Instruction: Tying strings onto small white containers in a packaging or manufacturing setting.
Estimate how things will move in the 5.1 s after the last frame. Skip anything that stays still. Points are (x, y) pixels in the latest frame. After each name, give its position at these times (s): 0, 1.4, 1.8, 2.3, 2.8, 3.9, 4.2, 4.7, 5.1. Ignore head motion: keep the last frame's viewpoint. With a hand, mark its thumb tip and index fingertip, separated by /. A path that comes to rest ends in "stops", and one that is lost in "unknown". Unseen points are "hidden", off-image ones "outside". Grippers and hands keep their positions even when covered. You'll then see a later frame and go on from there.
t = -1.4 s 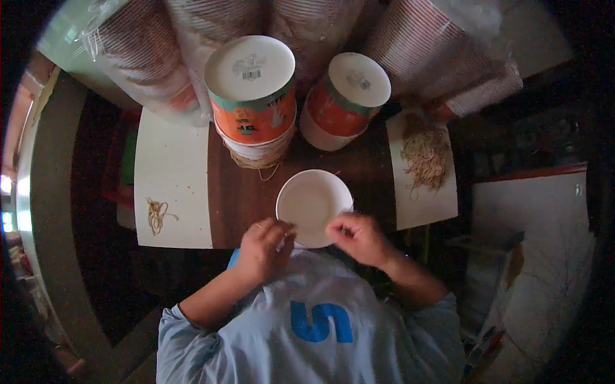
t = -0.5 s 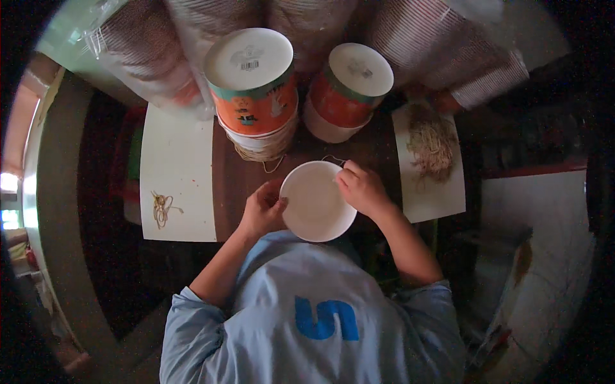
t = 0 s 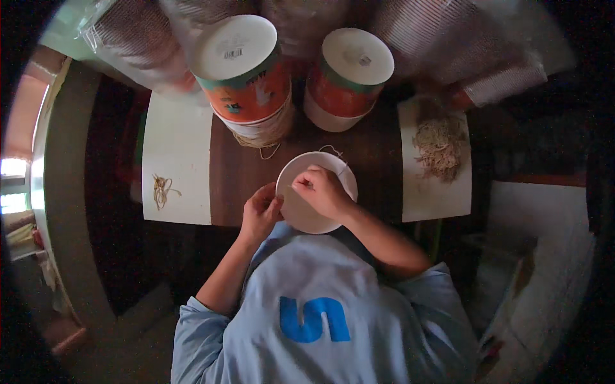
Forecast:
left hand: (280, 195)/(281, 184) (275, 189)/(279, 184) (281, 199)/(275, 181) (277, 191)/(284, 195) (291, 202)/(296, 205) (269, 193)/(269, 184) (268, 191)/(270, 185) (269, 191)/(272, 184) (274, 192)/(276, 184)
right hand: (296, 186)/(299, 186) (292, 184)/(293, 183) (291, 182)/(292, 180) (301, 196)/(302, 191) (304, 205)/(305, 197) (292, 184)/(294, 182) (292, 184)/(294, 182) (289, 183)/(289, 181) (288, 182)/(288, 179)

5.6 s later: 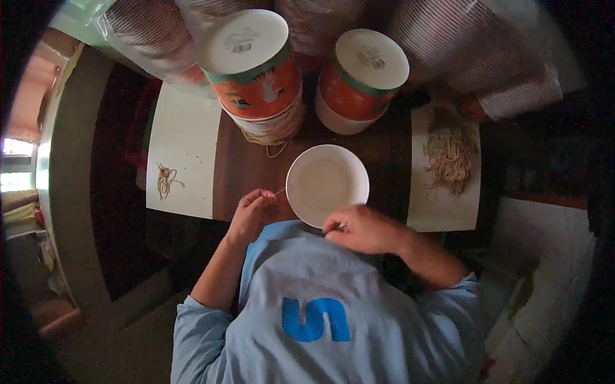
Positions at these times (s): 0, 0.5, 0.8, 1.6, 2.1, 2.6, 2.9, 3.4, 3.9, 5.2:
white paper bucket: (328, 186) (320, 162) (323, 161) (321, 158) (320, 159) (307, 159) (291, 163) stops
piece of tan twine: (309, 206) (313, 205) (307, 205) (299, 200) (302, 195) (298, 203) (299, 205) stops
left hand: (270, 197)/(273, 200) (289, 205)/(292, 208) (294, 210)/(294, 214) (297, 221)/(299, 214) (296, 210)/(299, 198) (296, 210)/(296, 207) (296, 208)/(301, 209) (298, 211)/(300, 212) (294, 210)/(296, 211) (297, 214)/(296, 214)
right hand: (331, 235)/(329, 231) (320, 237)/(316, 223) (309, 236)/(303, 229) (301, 213)/(304, 210) (302, 215)/(302, 211) (305, 209)/(307, 206) (306, 205)/(303, 201) (304, 207)/(298, 206) (309, 207)/(301, 207) (302, 209)/(295, 209)

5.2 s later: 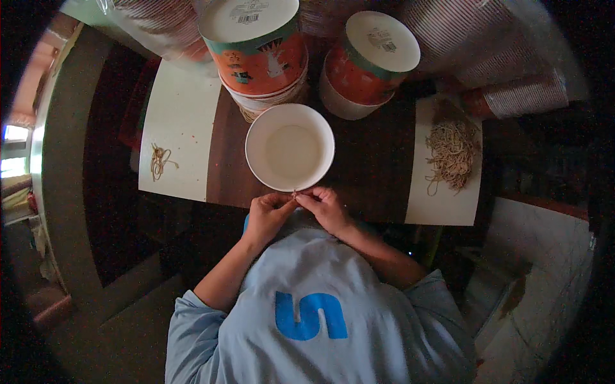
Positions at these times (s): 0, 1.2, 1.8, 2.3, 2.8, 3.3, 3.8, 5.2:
white paper bucket: (290, 148) (291, 147) (292, 146) (290, 147) (285, 150) (286, 150) (283, 149) (299, 169)
piece of tan twine: (294, 195) (294, 197) (296, 195) (293, 196) (295, 197) (294, 196) (296, 201) (298, 214)
left hand: (294, 201)/(293, 201) (288, 199)/(287, 194) (293, 205)/(290, 194) (290, 201)/(293, 200) (287, 197)/(291, 198) (285, 198)/(288, 201) (289, 206)/(293, 207) (257, 236)/(259, 232)
right hand: (300, 195)/(292, 195) (303, 194)/(294, 193) (302, 195)/(295, 193) (302, 192)/(293, 191) (301, 191)/(300, 187) (306, 190)/(311, 189) (307, 192)/(312, 190) (336, 204)/(330, 201)

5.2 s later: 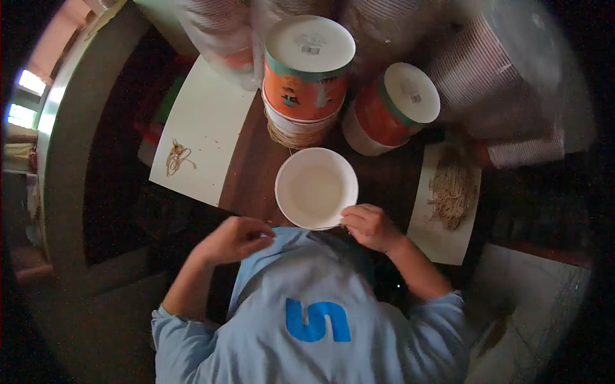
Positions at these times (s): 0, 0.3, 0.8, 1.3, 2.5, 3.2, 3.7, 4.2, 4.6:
white paper bucket: (316, 188) (348, 198) (350, 194) (349, 194) (355, 185) (355, 185) (347, 189) (351, 201) (359, 202)
piece of tan twine: (312, 228) (317, 222) (334, 205) (333, 215) (339, 207) (338, 209) (371, 210) (367, 241) (368, 221)
left hand: (271, 243)/(273, 240) (250, 221)/(250, 222) (311, 189)/(323, 208) (309, 219)/(315, 230) (332, 207)/(336, 214) (327, 215)/(331, 208) (315, 181)/(313, 170) (319, 179)/(329, 163) (318, 181)/(335, 163)
right hand: (347, 224)/(344, 220) (381, 224)/(376, 211) (339, 201)/(336, 203) (354, 215)/(353, 196) (345, 208)/(344, 202) (342, 210)/(344, 206) (370, 168)/(372, 166) (386, 180)/(390, 180) (397, 182)/(400, 182)

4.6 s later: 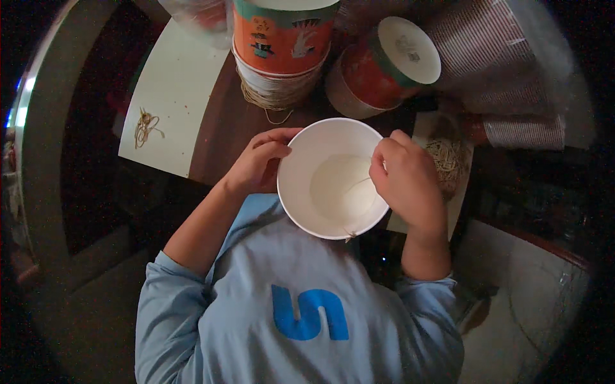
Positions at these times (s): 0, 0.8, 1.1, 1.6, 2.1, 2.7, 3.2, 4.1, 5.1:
white paper bucket: (335, 179) (331, 191) (331, 192) (330, 192) (332, 176) (331, 167) (335, 162) stops
piece of tan twine: (345, 202) (342, 215) (342, 216) (341, 217) (364, 210) (368, 187) (302, 144) (311, 175) (304, 166)
left hand: (289, 153)/(310, 133) (298, 148)/(306, 141) (300, 146)/(305, 141) (309, 146)/(301, 138) (298, 143)/(291, 140) (291, 159)/(286, 146) (271, 155)/(269, 156) (307, 171)/(308, 180) (292, 172)/(300, 165)

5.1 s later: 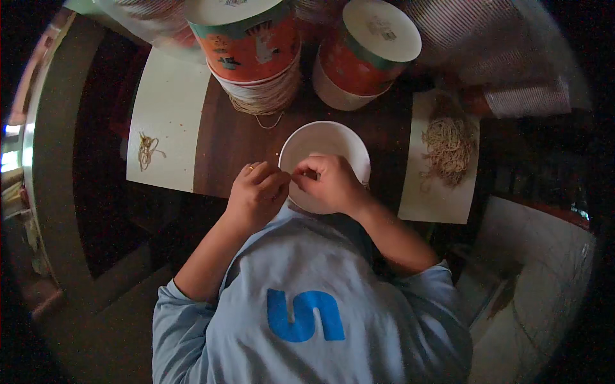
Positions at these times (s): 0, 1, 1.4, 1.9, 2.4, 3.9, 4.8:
white paper bucket: (325, 167) (325, 166) (326, 166) (329, 168) (322, 152) (327, 148) (324, 135)
piece of tan twine: (292, 176) (367, 184) (367, 185) (369, 177) (301, 182) (300, 170) (298, 168)
left hand: (282, 182)/(288, 176) (270, 161)/(274, 150) (276, 158)/(281, 148) (282, 169)/(284, 161) (271, 186)/(273, 184) (290, 167)/(295, 169) (292, 176)/(292, 173)
right hand: (298, 179)/(300, 175) (296, 153)/(297, 152) (294, 152)/(294, 150) (292, 178)/(297, 162) (319, 198)/(316, 186) (306, 176)/(306, 168) (307, 182)/(309, 179)

